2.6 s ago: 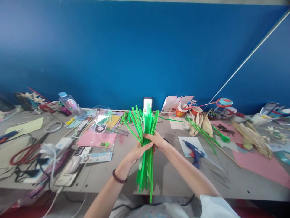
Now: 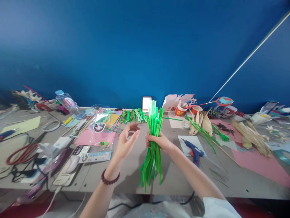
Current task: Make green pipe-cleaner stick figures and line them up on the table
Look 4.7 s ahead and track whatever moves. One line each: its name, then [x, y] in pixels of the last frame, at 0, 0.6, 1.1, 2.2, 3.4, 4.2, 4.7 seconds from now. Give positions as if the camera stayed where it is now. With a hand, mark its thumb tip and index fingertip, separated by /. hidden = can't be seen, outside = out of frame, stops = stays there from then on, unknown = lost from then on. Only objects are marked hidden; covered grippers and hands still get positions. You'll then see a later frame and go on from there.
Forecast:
bundle of green pipe cleaners: [154, 145] [151, 147] [154, 146] [164, 139] [152, 153] [156, 142] [156, 145]
bunch of light green pipe cleaners: hidden [137, 126] [137, 124] hidden [147, 156] [152, 138] [151, 146]
left hand: [139, 131]/[140, 125] [138, 118]/[138, 121] [133, 114]/[135, 117] unknown
right hand: [146, 137]/[148, 140] [141, 147]/[142, 145] [145, 135]/[143, 136] [160, 121]/[160, 121] [143, 139]/[143, 136] [153, 127]/[154, 128] [153, 128]/[154, 128]

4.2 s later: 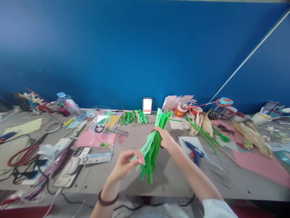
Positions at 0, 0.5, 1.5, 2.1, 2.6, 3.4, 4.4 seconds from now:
bundle of green pipe cleaners: [156, 142] [156, 146] [157, 148] [160, 143] [167, 137] [156, 144] [154, 143]
single light green pipe cleaner: hidden hidden [140, 160] [147, 156] [120, 136] hidden hidden
bunch of light green pipe cleaners: [152, 139] [151, 147] [151, 148] [157, 145] [163, 138] [152, 143] [152, 142]
left hand: [143, 158]/[142, 162] [108, 186]/[110, 180] [146, 147]/[145, 150] [148, 155]/[147, 159] [124, 147]/[123, 150] [144, 156]/[145, 160] [159, 158]/[152, 131]
right hand: [153, 128]/[154, 128] [153, 129]/[154, 129] [153, 133]/[152, 130] [159, 126]/[159, 125] [164, 124]/[165, 123] [155, 128]/[156, 133] [150, 134]/[148, 132]

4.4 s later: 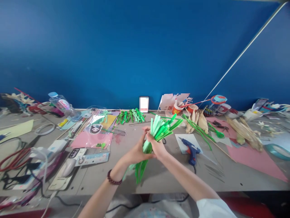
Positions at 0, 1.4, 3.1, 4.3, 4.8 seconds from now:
bundle of green pipe cleaners: [150, 142] [165, 124] [162, 111] [157, 115] [156, 114]
bunch of light green pipe cleaners: [149, 140] [163, 123] hidden hidden hidden
left hand: [156, 156]/[149, 130] [174, 142]/[168, 138] [157, 140]/[158, 137] [157, 142]/[160, 139] [158, 142]/[160, 139]
right hand: [147, 133]/[145, 131] [156, 120]/[157, 119] [158, 114]/[158, 111] [155, 119]/[153, 113] [156, 120]/[152, 112]

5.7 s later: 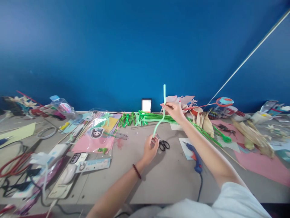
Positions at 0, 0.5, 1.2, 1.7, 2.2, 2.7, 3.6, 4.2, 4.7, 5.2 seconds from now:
single light green pipe cleaner: [163, 116] [164, 143] [168, 154] [149, 162] [132, 148] [132, 147] [150, 132] [150, 129] [147, 130] [147, 130]
blue hot glue gun: [196, 156] [196, 156] [196, 156] [196, 156] [198, 154] [208, 158] [208, 160] stops
white paper sheet: [191, 149] [191, 149] [191, 149] [191, 149] [194, 149] [201, 153] stops
left hand: [157, 140]/[158, 136] [164, 145]/[165, 151] [151, 166]/[150, 175] [148, 179]/[147, 182] [137, 144]/[139, 152] [137, 146]/[139, 152] [148, 137]/[149, 138] [144, 123]/[147, 123] [147, 127]/[147, 127] [146, 127]/[146, 128]
right hand: [162, 107]/[159, 108] [168, 137]/[166, 137] [182, 143]/[182, 142] [164, 144]/[163, 147] [187, 166]/[187, 157] [205, 181]/[203, 167] [153, 127]/[151, 127] [154, 128]/[153, 124] [150, 130]/[148, 133] [149, 131]/[150, 137]

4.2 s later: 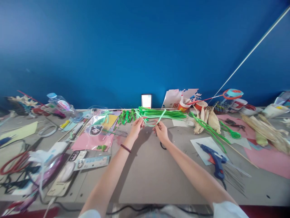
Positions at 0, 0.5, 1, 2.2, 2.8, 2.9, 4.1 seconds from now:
single light green pipe cleaner: [150, 126] [147, 126] [147, 126] [148, 133] [145, 130] stops
left hand: [144, 119]/[147, 120] [147, 123]/[147, 124] [146, 123]/[147, 125] [151, 128]/[151, 131] [150, 120]/[150, 127] stops
right hand: [155, 124]/[154, 121] [150, 127]/[149, 130] [149, 128]/[150, 134] [149, 121]/[150, 123] [150, 119]/[150, 120] [150, 119]/[150, 116] [151, 120]/[148, 118]

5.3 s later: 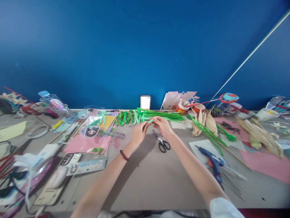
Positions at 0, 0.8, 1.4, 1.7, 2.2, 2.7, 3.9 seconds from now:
left hand: [150, 124]/[151, 127] [148, 125]/[148, 124] [146, 126]/[147, 124] [146, 126]/[147, 126] [147, 126]/[144, 130] [145, 125]/[144, 123] [145, 122]/[143, 120]
right hand: [153, 118]/[153, 120] [159, 114]/[160, 116] [160, 114]/[162, 116] [160, 114]/[162, 116] [160, 114]/[162, 117] [161, 114]/[162, 115] [150, 129]/[149, 130]

